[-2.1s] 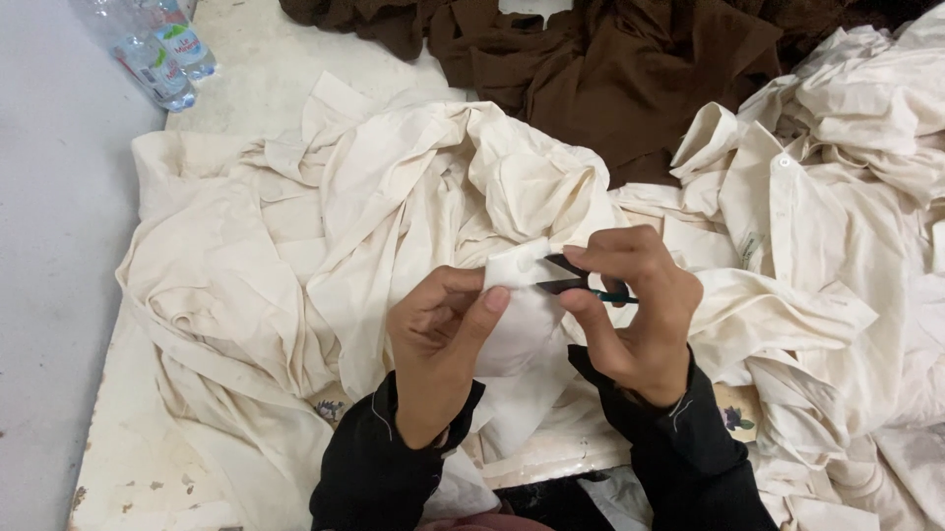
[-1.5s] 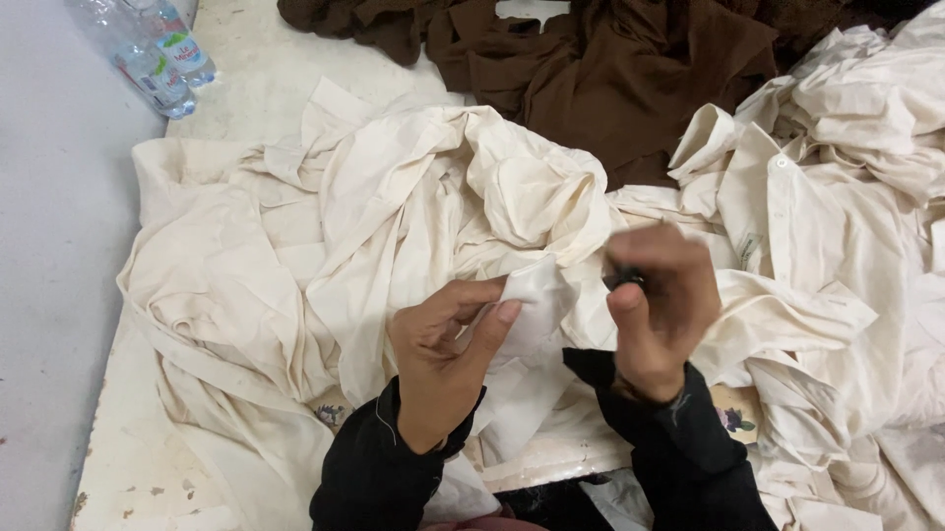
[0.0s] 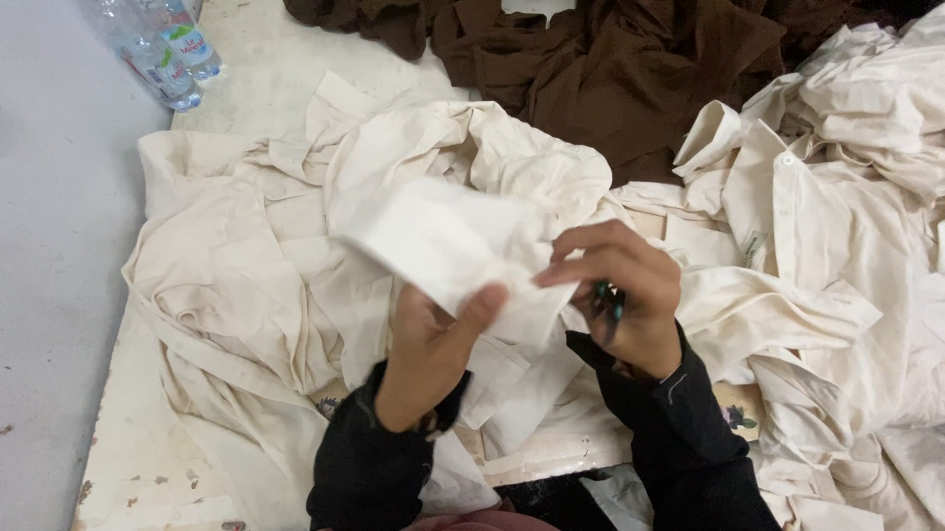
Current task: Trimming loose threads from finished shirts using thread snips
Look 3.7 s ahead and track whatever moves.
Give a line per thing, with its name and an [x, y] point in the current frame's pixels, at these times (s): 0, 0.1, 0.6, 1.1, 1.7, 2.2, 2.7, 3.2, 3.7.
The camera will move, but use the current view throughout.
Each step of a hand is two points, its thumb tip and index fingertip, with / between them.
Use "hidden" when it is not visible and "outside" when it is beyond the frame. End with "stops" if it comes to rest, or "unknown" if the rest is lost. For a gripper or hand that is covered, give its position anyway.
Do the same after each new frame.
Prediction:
black and teal thread snips: [608, 302] [625, 282] [629, 266] [637, 236] [663, 264] [642, 215] [611, 309] [629, 289] [558, 295]
left hand: [501, 287]/[492, 237] [481, 288]/[445, 325] [465, 255]/[494, 271] [361, 225]/[374, 191] [533, 269]/[534, 243] [540, 323]/[528, 335] [529, 303]/[533, 341] [521, 294]/[516, 292] [518, 319]/[502, 318]
right hand: [546, 281]/[540, 277] [565, 255]/[557, 265] [574, 231]/[574, 202] [577, 233]/[571, 248] [589, 297]/[594, 279] [588, 199]/[591, 207] [528, 295]/[530, 262] [594, 280]/[578, 279] [541, 310]/[550, 284]

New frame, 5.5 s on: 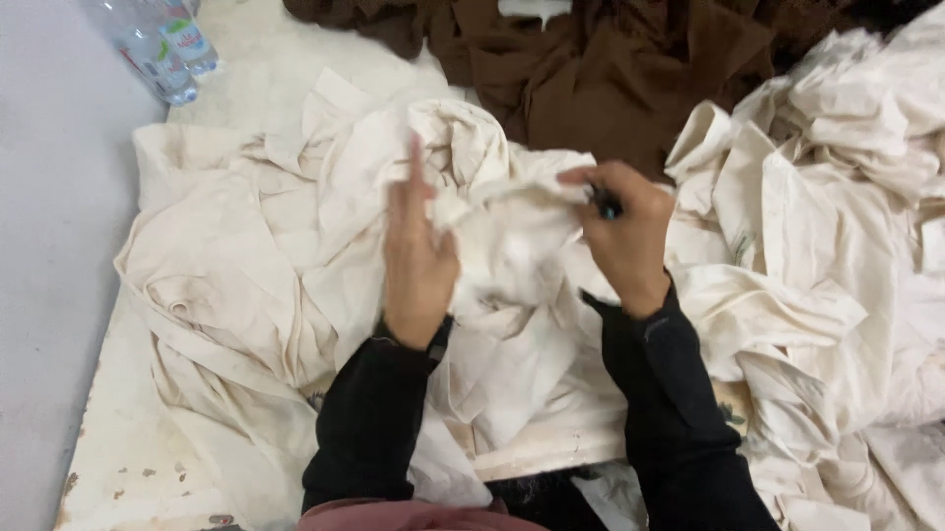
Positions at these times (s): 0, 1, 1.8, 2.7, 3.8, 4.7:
black and teal thread snips: [604, 202] [614, 241] [558, 275] [582, 262] hidden [522, 515]
cream long-sleeved shirt: [465, 245] [449, 243] [447, 213] [446, 213] [442, 326] [409, 389]
left hand: [447, 238]/[407, 145] [448, 275]/[459, 252] [492, 246]/[505, 231] [512, 248]/[480, 228] [463, 514]/[421, 495] outside
right hand: [579, 206]/[567, 179] [558, 224]/[567, 226] [517, 256]/[505, 254] [526, 236]/[524, 238] unknown

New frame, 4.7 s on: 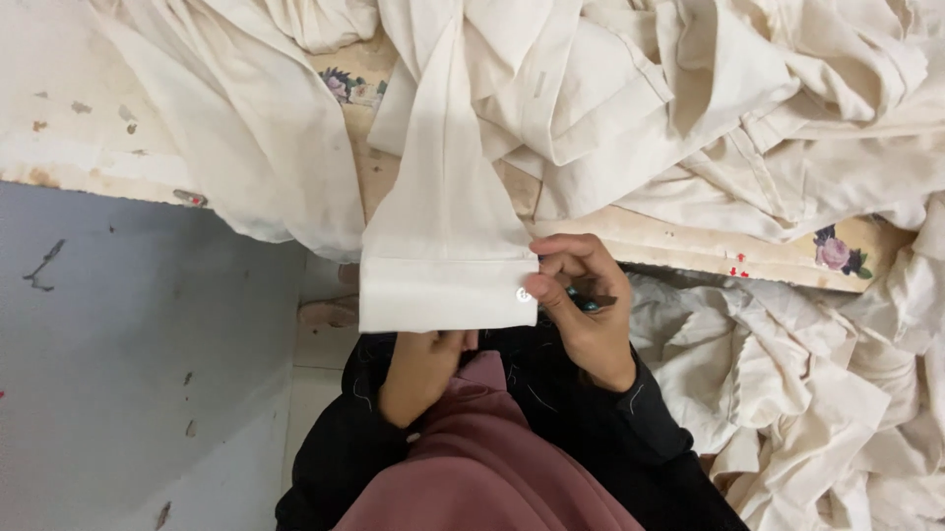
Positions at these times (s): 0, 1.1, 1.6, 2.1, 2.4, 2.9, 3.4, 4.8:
black and teal thread snips: [591, 301] [567, 288] [575, 294] [595, 277] [584, 296] [622, 360] [624, 360] [657, 345]
cream long-sleeved shirt: [480, 89] [483, 46] [478, 78] [458, 91] [482, 83] [517, 86] [532, 95] [545, 94]
left hand: [501, 336]/[524, 324] [497, 303]/[488, 283] [517, 306]/[501, 273] [428, 263]/[384, 219] [484, 316]/[461, 258] [550, 318]/[584, 296] [552, 324]/[578, 291] [547, 322]/[509, 217]
right hand: [528, 276]/[536, 245] [540, 295]/[564, 271] [553, 300]/[559, 288] [553, 253]/[584, 224] [531, 278]/[542, 266] [544, 335]/[553, 313] [565, 395]/[589, 336] [581, 322]/[606, 299]

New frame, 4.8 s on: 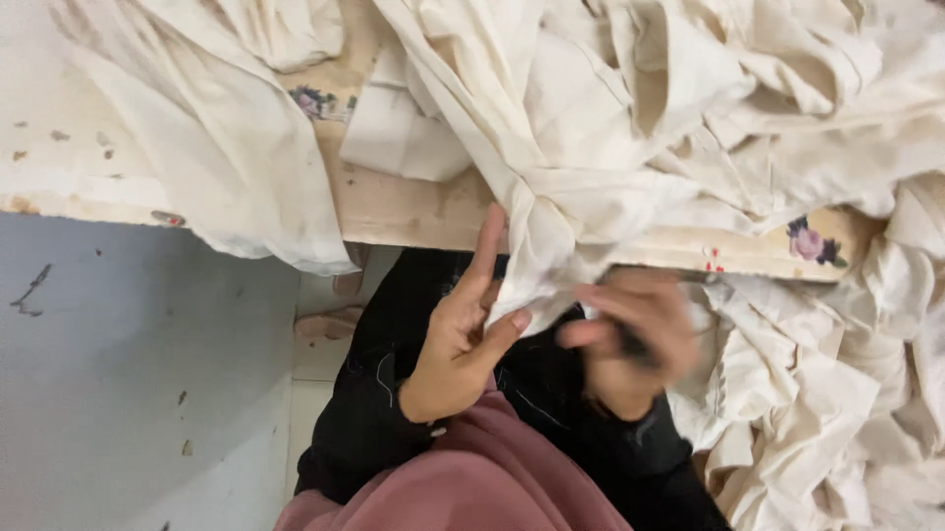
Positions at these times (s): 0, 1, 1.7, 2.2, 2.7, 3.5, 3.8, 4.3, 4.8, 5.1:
black and teal thread snips: [632, 342] [747, 363] [629, 262] [607, 296] [645, 229] [677, 324] [696, 319] [615, 325] [644, 330] [628, 327]
cream long-sleeved shirt: [509, 103] [505, 97] [502, 93] [494, 90] [536, 79] [562, 71] stops
left hand: [523, 324]/[482, 223] [509, 308]/[412, 209] [489, 320]/[481, 272] [469, 232]/[441, 206] [551, 376]/[523, 387] [597, 329]/[602, 302] [572, 324]/[575, 321] [584, 332]/[581, 344] [572, 326]/[568, 338] [571, 326]/[574, 333]
right hand: [557, 322]/[583, 299] [722, 388]/[688, 391] [601, 250]/[593, 229] [571, 278]/[556, 291] [607, 208]/[626, 203] [614, 306]/[601, 311] [676, 360]/[674, 304] [612, 334]/[623, 315] [629, 336]/[645, 300] [614, 342]/[616, 316]

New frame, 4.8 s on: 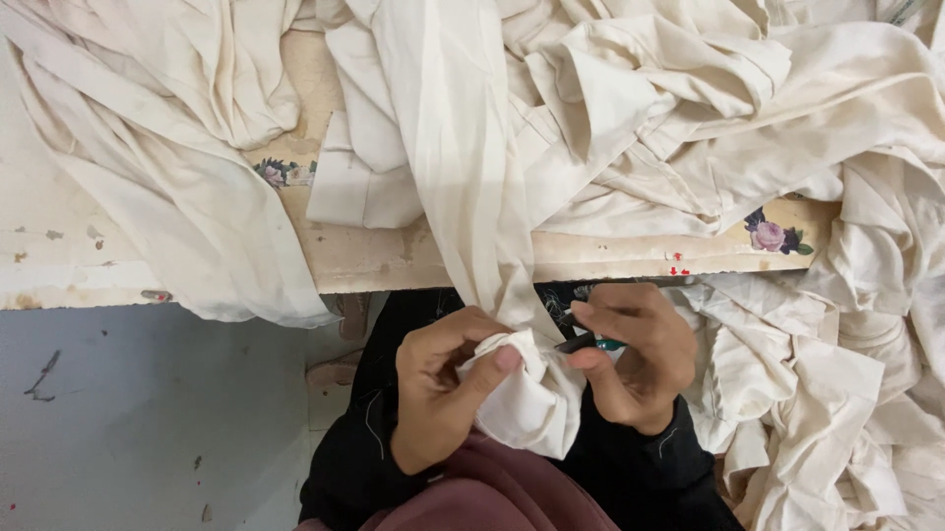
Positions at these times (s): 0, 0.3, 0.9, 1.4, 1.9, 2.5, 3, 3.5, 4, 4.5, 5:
black and teal thread snips: [588, 342] [568, 342] [582, 355] [572, 344] [543, 393] [568, 352] [588, 318] [631, 305] [624, 284] [560, 349] [573, 318]
cream long-sleeved shirt: [472, 118] [473, 120] [474, 123] [477, 125] [466, 137] [460, 112] [476, 72] [463, 92] [454, 94] [458, 99] [446, 95]
left hand: [514, 349]/[516, 360] [513, 349]/[522, 355] [529, 365]/[532, 377] [536, 366]/[534, 368] [467, 295]/[454, 295] [438, 334]/[441, 321] [470, 342]/[442, 305] [490, 339]/[456, 294] [520, 343]/[511, 348] [523, 350]/[509, 355] [408, 334]/[410, 271]
right hand: [574, 350]/[586, 313] [556, 359]/[556, 333] [572, 364]/[570, 322] [568, 353]/[574, 331] [492, 391]/[509, 344] [550, 319]/[541, 316] [522, 333]/[517, 325] [566, 285]/[604, 330] [558, 268]/[610, 243] [531, 359]/[549, 341] [585, 322]/[586, 302]

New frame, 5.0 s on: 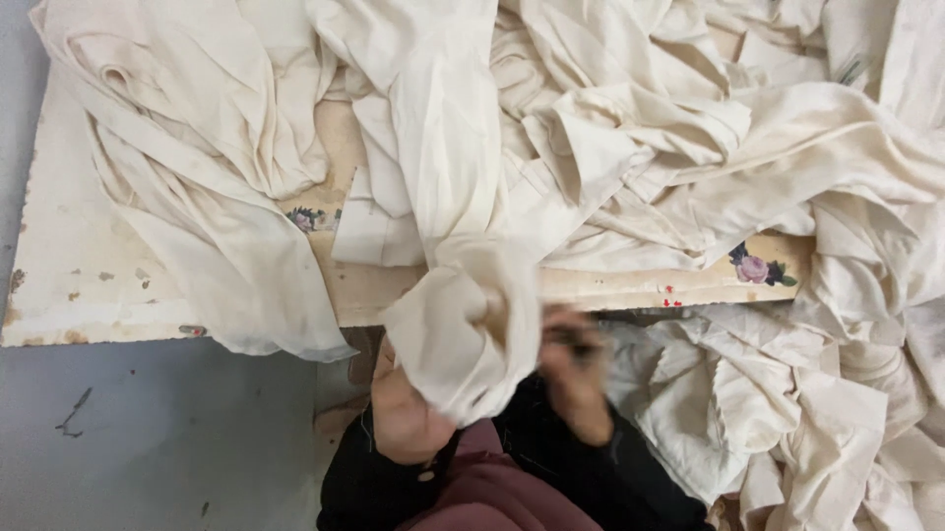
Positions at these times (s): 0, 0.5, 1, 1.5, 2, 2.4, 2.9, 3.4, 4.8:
black and teal thread snips: [576, 342] [596, 323] [662, 99] [550, 129] [565, 128] [556, 132] [545, 138] [556, 147] [566, 140]
cream long-sleeved shirt: [458, 148] [464, 137] [502, 46] [514, 23] [509, 24] [485, 31] [478, 42] [481, 39] [503, 60]
left hand: [425, 349]/[427, 295] [440, 396]/[439, 363] [432, 94]/[421, 70] [482, 135]/[506, 122] [504, 118]/[508, 112] [503, 129]/[499, 111] [485, 140]/[483, 150] [513, 128]/[525, 110] [487, 139]/[458, 99]
right hand: [587, 346]/[588, 327] [601, 331]/[554, 320] [607, 87]/[624, 62] [523, 128]/[522, 96] [533, 110]/[520, 89] [528, 110]/[514, 99] [512, 115]/[507, 109] [517, 145]/[514, 133] [565, 114]/[574, 94]

